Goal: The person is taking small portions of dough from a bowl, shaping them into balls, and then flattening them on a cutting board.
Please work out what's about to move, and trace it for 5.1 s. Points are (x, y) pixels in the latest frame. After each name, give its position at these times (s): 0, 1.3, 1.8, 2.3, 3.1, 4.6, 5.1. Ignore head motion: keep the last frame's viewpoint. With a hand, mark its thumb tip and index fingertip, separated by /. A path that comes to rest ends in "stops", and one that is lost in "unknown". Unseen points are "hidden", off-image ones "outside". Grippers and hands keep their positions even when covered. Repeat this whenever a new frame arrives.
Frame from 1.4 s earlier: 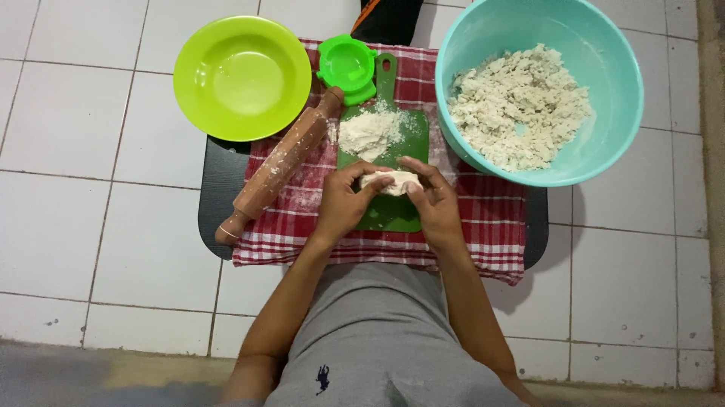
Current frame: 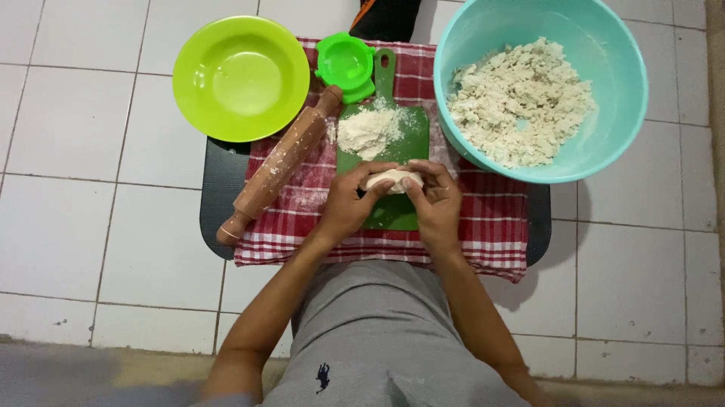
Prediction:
small piece of white dough: (393, 181) (382, 172) (396, 158) (399, 178) (393, 183) (396, 179) (401, 182)
left hand: (392, 181)/(397, 165) (371, 179)/(371, 160) (371, 177)/(367, 143) (406, 206)/(402, 172) (380, 190)/(376, 171) (399, 195)/(396, 162) (385, 187)/(388, 170)
right hand: (405, 181)/(411, 163) (417, 179)/(413, 169) (429, 177)/(420, 157) (404, 186)/(408, 163) (413, 187)/(414, 176) (397, 187)/(403, 171) (414, 184)/(414, 172)

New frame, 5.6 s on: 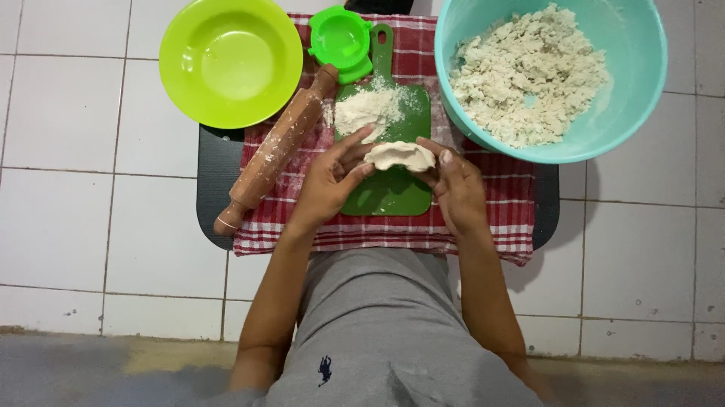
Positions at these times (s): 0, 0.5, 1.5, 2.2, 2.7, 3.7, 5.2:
small piece of white dough: (400, 156) (401, 154) (390, 168) (389, 164) (386, 164) (394, 159) (391, 165)
left hand: (371, 167)/(371, 124) (400, 177)/(398, 158) (394, 177)/(392, 140) (385, 170)/(381, 149) (393, 178)/(391, 151) (385, 168)/(381, 150) (391, 176)/(391, 152)
right hand: (443, 154)/(422, 140) (410, 166)/(410, 146) (401, 178)/(396, 146) (403, 168)/(403, 155) (399, 177)/(401, 156) (422, 168)/(423, 156) (403, 172)/(404, 157)

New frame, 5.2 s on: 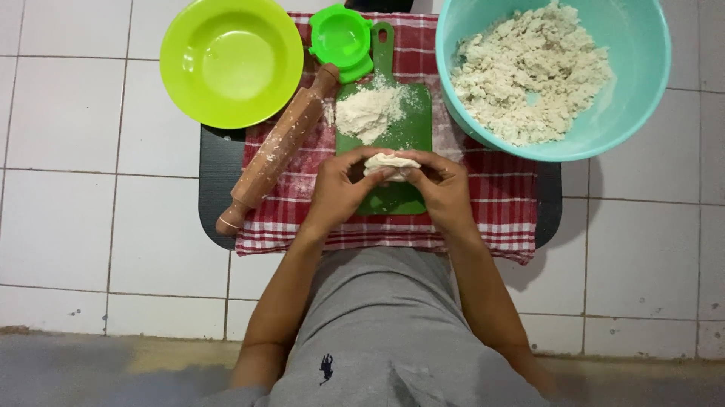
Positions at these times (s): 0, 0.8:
right hand: (403, 172)/(404, 157) (408, 190)/(408, 152)

